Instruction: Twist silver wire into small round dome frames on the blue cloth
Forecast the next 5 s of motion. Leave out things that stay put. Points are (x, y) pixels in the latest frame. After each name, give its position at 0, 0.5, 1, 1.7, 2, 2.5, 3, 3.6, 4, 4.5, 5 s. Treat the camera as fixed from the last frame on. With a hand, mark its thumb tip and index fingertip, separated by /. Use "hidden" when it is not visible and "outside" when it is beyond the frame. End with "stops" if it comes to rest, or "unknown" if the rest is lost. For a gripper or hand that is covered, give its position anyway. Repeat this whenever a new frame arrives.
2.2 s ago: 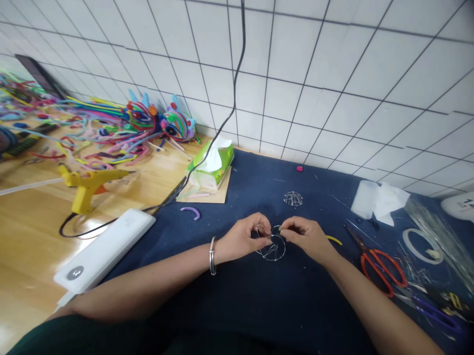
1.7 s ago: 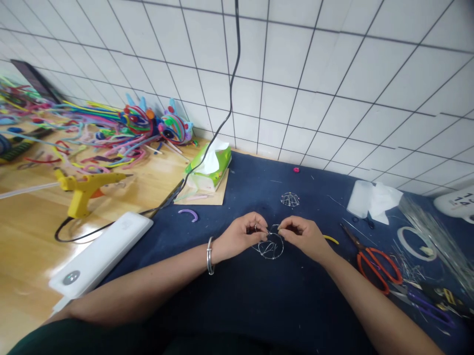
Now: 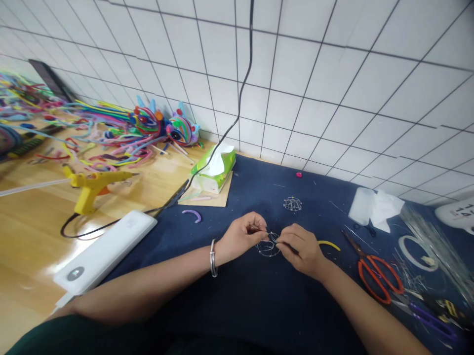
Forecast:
silver wire ring frame with loops: (269, 245) (269, 248) (268, 252) (270, 255) (268, 255) (262, 258) (262, 256) (263, 256) (264, 252) (266, 249) (268, 246)
left hand: (267, 235)/(264, 230) (268, 237)/(266, 233) (270, 237)/(267, 233) (272, 239)/(270, 236) (272, 239)/(269, 235) (271, 243)/(268, 240) (270, 243)/(270, 244) (270, 243)/(269, 243) (271, 239)/(269, 238) stops
right hand: (283, 247)/(279, 244) (287, 233)/(284, 238) (288, 237)/(282, 237) (286, 240)/(287, 243) (287, 237)/(283, 244) (286, 253)/(281, 258) (289, 258)/(280, 262) (288, 256)/(281, 260) (275, 254)/(282, 258) (279, 247)/(276, 251) (288, 237)/(282, 245)

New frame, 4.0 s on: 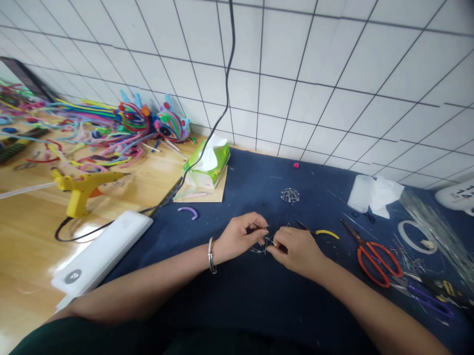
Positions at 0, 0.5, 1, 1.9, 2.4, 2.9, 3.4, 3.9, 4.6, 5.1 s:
silver wire ring frame with loops: (261, 245) (263, 241) (265, 238) (266, 232) (269, 231) (272, 229) stops
left hand: (267, 232)/(266, 231) (267, 235)/(267, 230) (265, 232)/(265, 230) (263, 225)/(265, 229) (264, 229)/(266, 232) (265, 232)/(267, 235) (266, 234)/(267, 237) (267, 232)/(267, 232) (261, 219)/(267, 215) (262, 229)/(268, 222)
right hand: (273, 246)/(280, 250) (276, 239)/(274, 243) (285, 228)/(280, 237) (277, 241)/(273, 242) (274, 244)/(276, 247) (277, 242)/(276, 243) (280, 241)/(277, 239) (280, 240)/(278, 238) (284, 230)/(281, 233) (280, 237)/(280, 237)

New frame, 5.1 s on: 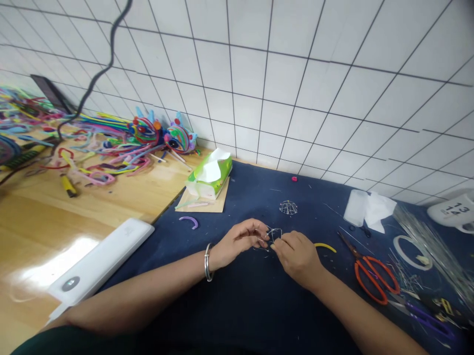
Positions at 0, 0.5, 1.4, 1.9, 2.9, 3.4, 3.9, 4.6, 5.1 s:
silver wire ring frame with loops: (271, 238) (268, 243) (267, 243) (267, 242) (266, 242) (264, 242) stops
left hand: (260, 239)/(267, 232) (265, 238)/(264, 238) (263, 234)/(266, 236) (263, 234)/(266, 238) (261, 230)/(263, 237) (260, 229)/(263, 234) stops
right hand: (278, 248)/(278, 248) (273, 255)/(272, 250) (275, 252)/(272, 248) (276, 251)/(272, 247) (277, 250)/(272, 247) (276, 251)/(271, 247) (273, 254)/(269, 249) (273, 257)/(266, 251) (273, 258)/(265, 250)

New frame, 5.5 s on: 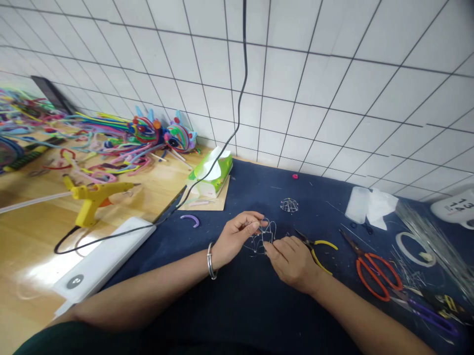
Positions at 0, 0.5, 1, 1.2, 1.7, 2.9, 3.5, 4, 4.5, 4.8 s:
silver wire ring frame with loops: (262, 237) (262, 237) (262, 236) (262, 239) (264, 240) (265, 247) stops
right hand: (275, 255)/(266, 245) (276, 256)/(265, 246) (275, 243)/(277, 229) (274, 244)/(274, 234) (278, 242)/(276, 234) (280, 244)/(278, 245) (280, 242)/(278, 244) (279, 244)/(278, 234) (282, 243)/(280, 226) (280, 243)/(278, 229)

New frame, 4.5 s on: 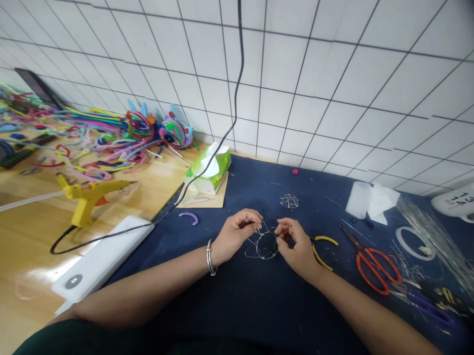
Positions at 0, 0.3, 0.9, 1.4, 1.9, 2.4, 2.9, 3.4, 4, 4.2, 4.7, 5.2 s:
silver wire ring frame with loops: (264, 243) (264, 243) (263, 243) (263, 243) (263, 242) (266, 241) (265, 240) (265, 240) (264, 246) (279, 250) (307, 236) (295, 206)
left hand: (258, 225)/(261, 226) (258, 226)/(261, 226) (258, 226)/(261, 225) (258, 225)/(261, 225) (259, 224)/(260, 224) (257, 225)/(260, 223) (255, 222)/(259, 220) (254, 221)/(259, 222) (257, 236)/(264, 233) (264, 241)/(277, 246) (300, 240)/(306, 246) (289, 202)/(286, 201)
right hand: (282, 240)/(280, 222) (281, 240)/(278, 225) (281, 236)/(277, 237) (281, 236)/(278, 236) (282, 233)/(280, 236) (284, 229)/(281, 231) (291, 229)/(287, 226) (284, 244)/(280, 245) (276, 242)/(281, 252) (290, 232)/(300, 242) (313, 217)/(322, 229) (311, 216)/(306, 214)

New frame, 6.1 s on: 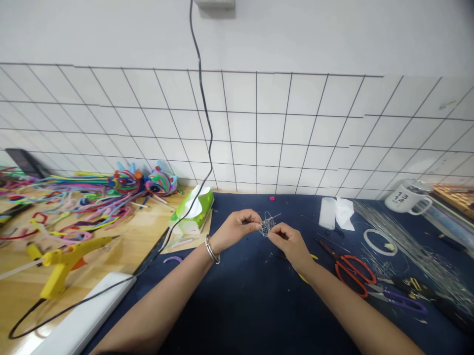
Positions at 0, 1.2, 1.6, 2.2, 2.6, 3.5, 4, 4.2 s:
silver wire ring frame with loops: (267, 226) (267, 227) (266, 230) (266, 234) (262, 235) (272, 224) stops
right hand: (273, 234)/(273, 238) (280, 225)/(281, 236) (284, 222)/(282, 233) (280, 226)/(280, 234) (277, 238)/(270, 230) (287, 224)/(284, 228) (284, 225)/(283, 229) (284, 226)/(281, 229)

